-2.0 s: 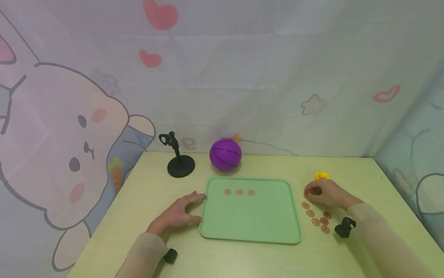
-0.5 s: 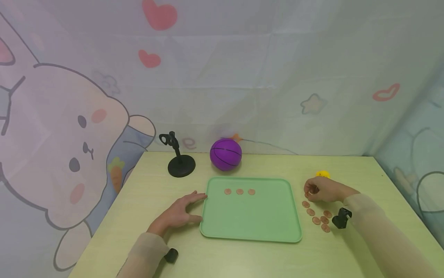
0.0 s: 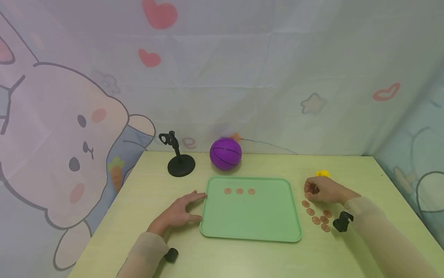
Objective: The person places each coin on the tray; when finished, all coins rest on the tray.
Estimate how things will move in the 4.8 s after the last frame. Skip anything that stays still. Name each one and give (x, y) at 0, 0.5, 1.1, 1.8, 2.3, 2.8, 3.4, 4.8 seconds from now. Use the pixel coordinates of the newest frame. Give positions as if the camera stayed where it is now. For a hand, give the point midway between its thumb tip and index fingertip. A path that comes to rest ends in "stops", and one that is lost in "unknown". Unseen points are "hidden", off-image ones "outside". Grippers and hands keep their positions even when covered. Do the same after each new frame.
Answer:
copper coin: (307, 195) (306, 193) (298, 185) (269, 187) (252, 190) (236, 197) (230, 203) (227, 200)
right hand: (300, 192) (298, 190) (290, 183) (264, 184) (247, 187) (233, 195) (227, 201) (226, 196)

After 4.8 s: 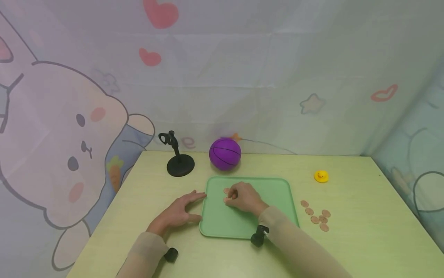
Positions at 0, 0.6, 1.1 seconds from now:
right hand: (226, 196) (225, 195) (244, 194)

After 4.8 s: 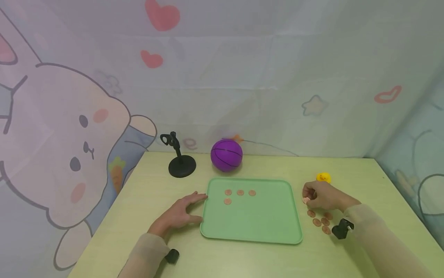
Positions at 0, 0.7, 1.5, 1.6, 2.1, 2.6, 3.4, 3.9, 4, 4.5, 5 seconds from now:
copper coin: (306, 200) (304, 198) (299, 194) (296, 193) (280, 193) (262, 195) (246, 198) (244, 203) stops
right hand: (298, 197) (296, 195) (291, 190) (289, 190) (275, 190) (257, 192) (243, 194) (240, 199) stops

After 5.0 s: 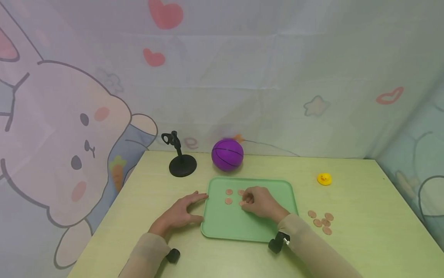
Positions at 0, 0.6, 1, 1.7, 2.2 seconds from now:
right hand: (241, 199) (239, 198) (239, 198) (242, 200) (262, 197)

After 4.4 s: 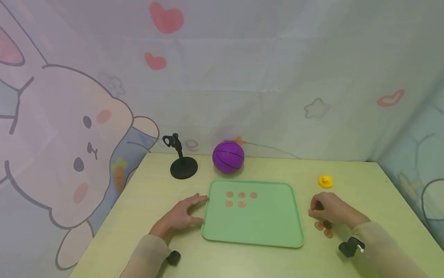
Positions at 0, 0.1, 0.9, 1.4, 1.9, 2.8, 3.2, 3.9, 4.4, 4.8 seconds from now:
copper coin: (312, 212) (311, 212) (310, 210) (310, 209) (311, 209) (310, 209) (310, 209) (310, 206) (306, 204) (292, 200)
right hand: (304, 210) (304, 209) (303, 206) (303, 206) (302, 205) (302, 205) (301, 205) (300, 204) (297, 200) (285, 196)

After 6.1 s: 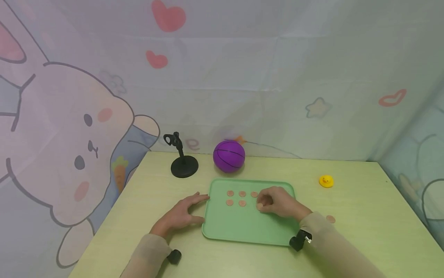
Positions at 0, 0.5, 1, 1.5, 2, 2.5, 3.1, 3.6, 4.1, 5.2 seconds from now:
right hand: (255, 202) (253, 202) (253, 201) (252, 200) (264, 197) (285, 193) (313, 206) (319, 213) stops

